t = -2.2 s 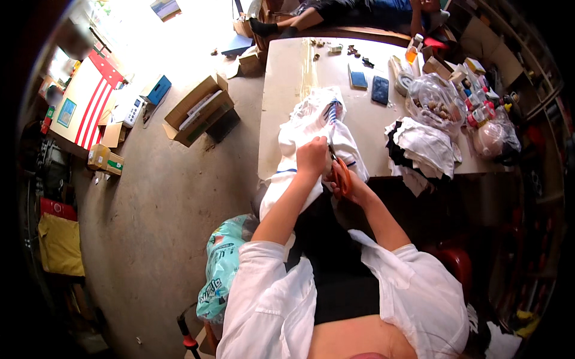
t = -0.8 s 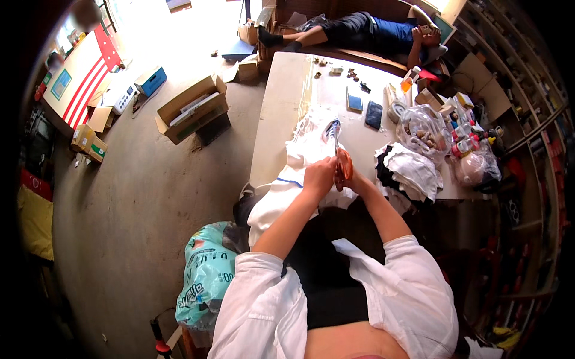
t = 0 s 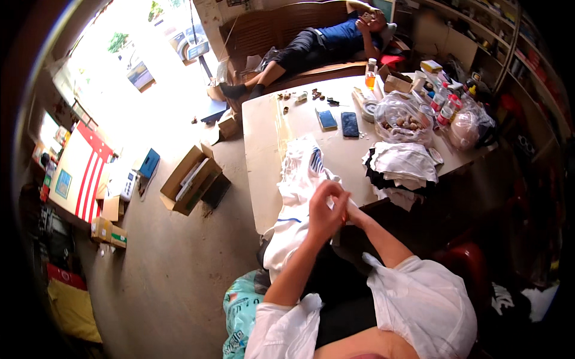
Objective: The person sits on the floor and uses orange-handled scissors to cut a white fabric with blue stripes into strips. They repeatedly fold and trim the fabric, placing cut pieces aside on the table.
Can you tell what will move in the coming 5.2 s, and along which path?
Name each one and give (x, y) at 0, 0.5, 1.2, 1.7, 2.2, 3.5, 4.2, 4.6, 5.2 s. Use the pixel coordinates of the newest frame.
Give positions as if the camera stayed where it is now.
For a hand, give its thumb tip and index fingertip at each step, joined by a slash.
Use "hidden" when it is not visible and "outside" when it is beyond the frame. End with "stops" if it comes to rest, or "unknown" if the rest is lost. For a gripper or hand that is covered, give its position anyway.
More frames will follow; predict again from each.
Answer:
orange-handled scissors: (342, 212) (346, 221) (350, 223) (355, 222) (358, 213) (351, 196) (367, 209) (341, 173) (301, 165)
white shirt with blue print: (307, 173) (307, 173) (307, 173) (307, 173) (311, 182) (312, 181) (320, 186) (322, 187) (322, 197)
white sleeve with blue stripe: (286, 235) (286, 235) (286, 235) (292, 247) (284, 246) (275, 220) (264, 198) (266, 207) (266, 207)
left hand: (346, 199)/(341, 199) outside outside (306, 269)/(292, 258) (284, 276)/(281, 275) (247, 229)/(249, 221) (282, 211)/(279, 198) (308, 206)/(306, 197) (305, 209)/(303, 205)
right hand: (331, 200)/(329, 203) (343, 219)/(342, 234) (346, 221)/(348, 232) (353, 218)/(351, 229) (345, 218)/(351, 219) (350, 198)/(356, 190) (357, 212)/(370, 211) (332, 184)/(345, 171) (302, 167)/(304, 158)

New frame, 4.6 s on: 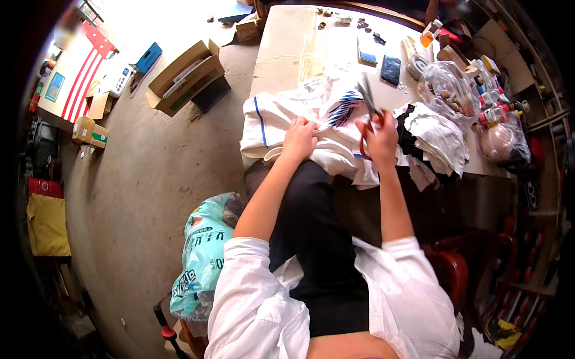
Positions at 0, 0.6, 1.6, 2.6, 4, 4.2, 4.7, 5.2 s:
orange-handled scissors: (372, 115) (323, 88) (352, 162) (346, 153) (342, 135) (339, 131) (340, 127) (340, 123)
white shirt with blue print: (334, 121) (328, 131) (339, 118) (342, 118) (342, 114) (341, 113) (341, 117) (342, 119)
left hand: (315, 137)/(317, 126) (310, 140)/(310, 134) (316, 133)/(313, 125) (320, 126)/(312, 123) (319, 106)/(318, 108) (320, 108)/(321, 109) (324, 111)/(325, 112) (311, 103)/(314, 106)
right hand: (356, 123)/(376, 114) (323, 91)/(329, 81) (355, 160)/(347, 175) (347, 149)/(337, 162) (344, 130)/(336, 148) (340, 129)/(337, 148) (337, 128)/(344, 144) (335, 122)/(340, 137)

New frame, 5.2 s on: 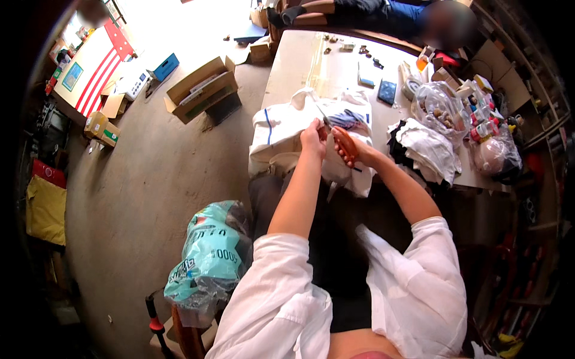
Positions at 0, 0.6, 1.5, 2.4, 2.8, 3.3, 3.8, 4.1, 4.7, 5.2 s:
orange-handled scissors: (337, 135) (329, 126) (323, 127) (323, 130) (316, 120) (319, 120) (322, 123) (309, 115) (308, 126) (306, 112)
white sleeve with blue stripe: (273, 128) (273, 128) (283, 121) (277, 117) (275, 117) (271, 120) (273, 119) (273, 116) (270, 124) (266, 123)
left hand: (312, 119)/(315, 121) (317, 121)/(323, 121) (285, 98)/(279, 99) (303, 71)/(303, 74) (291, 67)/(287, 63) (309, 118)/(305, 109) (310, 116)/(310, 114) (305, 117)/(304, 116) (301, 116)/(298, 111) (302, 112)/(300, 112)
right hand: (332, 134)/(337, 147) (326, 117)/(325, 132) (315, 129)/(327, 133) (319, 127)/(316, 144) (313, 113)/(311, 131) (314, 116)/(317, 134) (317, 112)/(314, 134) (307, 116)/(315, 143) (303, 118)/(305, 138) (301, 108)/(307, 126)

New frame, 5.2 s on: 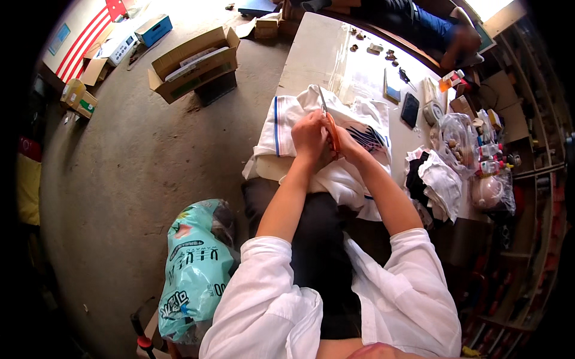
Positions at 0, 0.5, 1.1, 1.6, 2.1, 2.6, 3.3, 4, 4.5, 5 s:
orange-handled scissors: (329, 122) (327, 115) (326, 128) (321, 117) (322, 122) (322, 116) (331, 99) (360, 111) (450, 156) (455, 192)
white shirt with blue print: (357, 150) (355, 148) (355, 151) (354, 148) (355, 149) (356, 149) (356, 149) (419, 189) stops
white sleeve with blue stripe: (279, 127) (277, 129) (275, 130) (275, 129) (275, 130) (275, 131) (278, 132) (297, 129) (352, 138) (369, 172)
left hand: (322, 120)/(321, 119) (321, 114)/(320, 115) (307, 103)/(303, 99) (315, 110)/(307, 102) (314, 110)/(307, 105) (315, 109)/(312, 104) (313, 109)/(311, 107) (263, 152)/(282, 161) (285, 154)/(278, 151) (276, 154)/(259, 147)
right hand: (325, 116)/(326, 138) (323, 108)/(319, 128) (319, 122)/(324, 144) (315, 110)/(315, 131) (314, 116)/(316, 134) (315, 108)/(324, 132) (323, 87)/(325, 106) (354, 105)/(354, 107) (440, 154)/(445, 142) (452, 185)/(455, 178)

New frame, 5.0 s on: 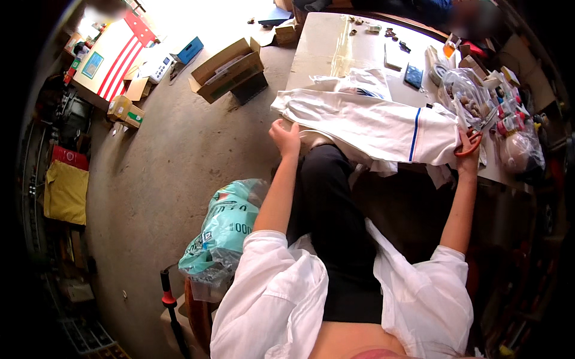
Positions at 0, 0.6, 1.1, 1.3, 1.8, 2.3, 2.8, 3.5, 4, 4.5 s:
orange-handled scissors: (467, 138) (466, 128) (432, 57) (416, 16) (364, 127) (390, 151) (367, 200) (369, 196) (368, 183) (371, 184)
white sleeve with blue stripe: (373, 127) (373, 127) (341, 93) (320, 55) (323, 75) (343, 73) (354, 98) (353, 97) (351, 96) (375, 115)
left hand: (295, 124)/(281, 121) (288, 107)/(270, 100) (237, 105)/(236, 105) (240, 96)/(239, 92) (288, 122)/(286, 119) (341, 102)/(344, 99) (353, 144)/(356, 142) (353, 147)/(355, 146) (353, 150)/(354, 147) (328, 312)/(349, 302)
right hand: (460, 129)/(466, 125) (453, 120)/(457, 118) (420, 47)/(417, 49) (412, 10)/(409, 16) (349, 122)/(348, 131) (378, 146)/(377, 156) (378, 189)/(356, 206) (378, 187)/(356, 205) (375, 175)/(358, 192) (374, 176)/(362, 193)

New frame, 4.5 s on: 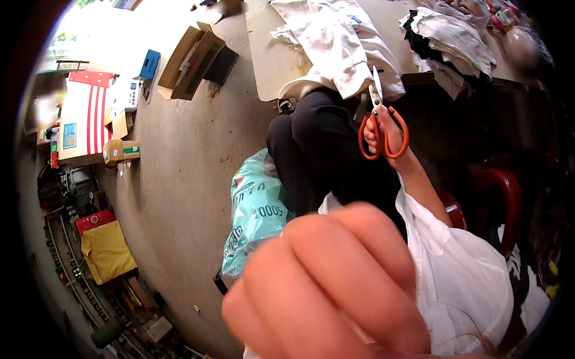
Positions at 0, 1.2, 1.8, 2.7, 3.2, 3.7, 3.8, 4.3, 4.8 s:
orange-handled scissors: (380, 117) (372, 125) (375, 125) (371, 129) (375, 123) (378, 120) (377, 124) (370, 114) (371, 105)
white sleeve with blue stripe: (330, 39) (322, 30) (319, 34) (321, 36) (321, 37) (320, 36) (319, 34) (323, 36) (318, 39)
left hand: outside/(355, 358) (342, 73)/(351, 74) (348, 86)/(350, 85) (342, 86)/(345, 80) (346, 94)/(348, 87) (347, 96)/(349, 91) (341, 92)/(347, 86) (343, 95)/(351, 105) (332, 96)/(346, 103)
right hand: (380, 106)/(374, 130) (372, 113)/(364, 140) (380, 105)/(371, 133) (378, 110)/(367, 141) (387, 106)/(361, 136) (392, 101)/(365, 133) (392, 104)/(365, 137) (381, 92)/(365, 123) (393, 87)/(356, 115)

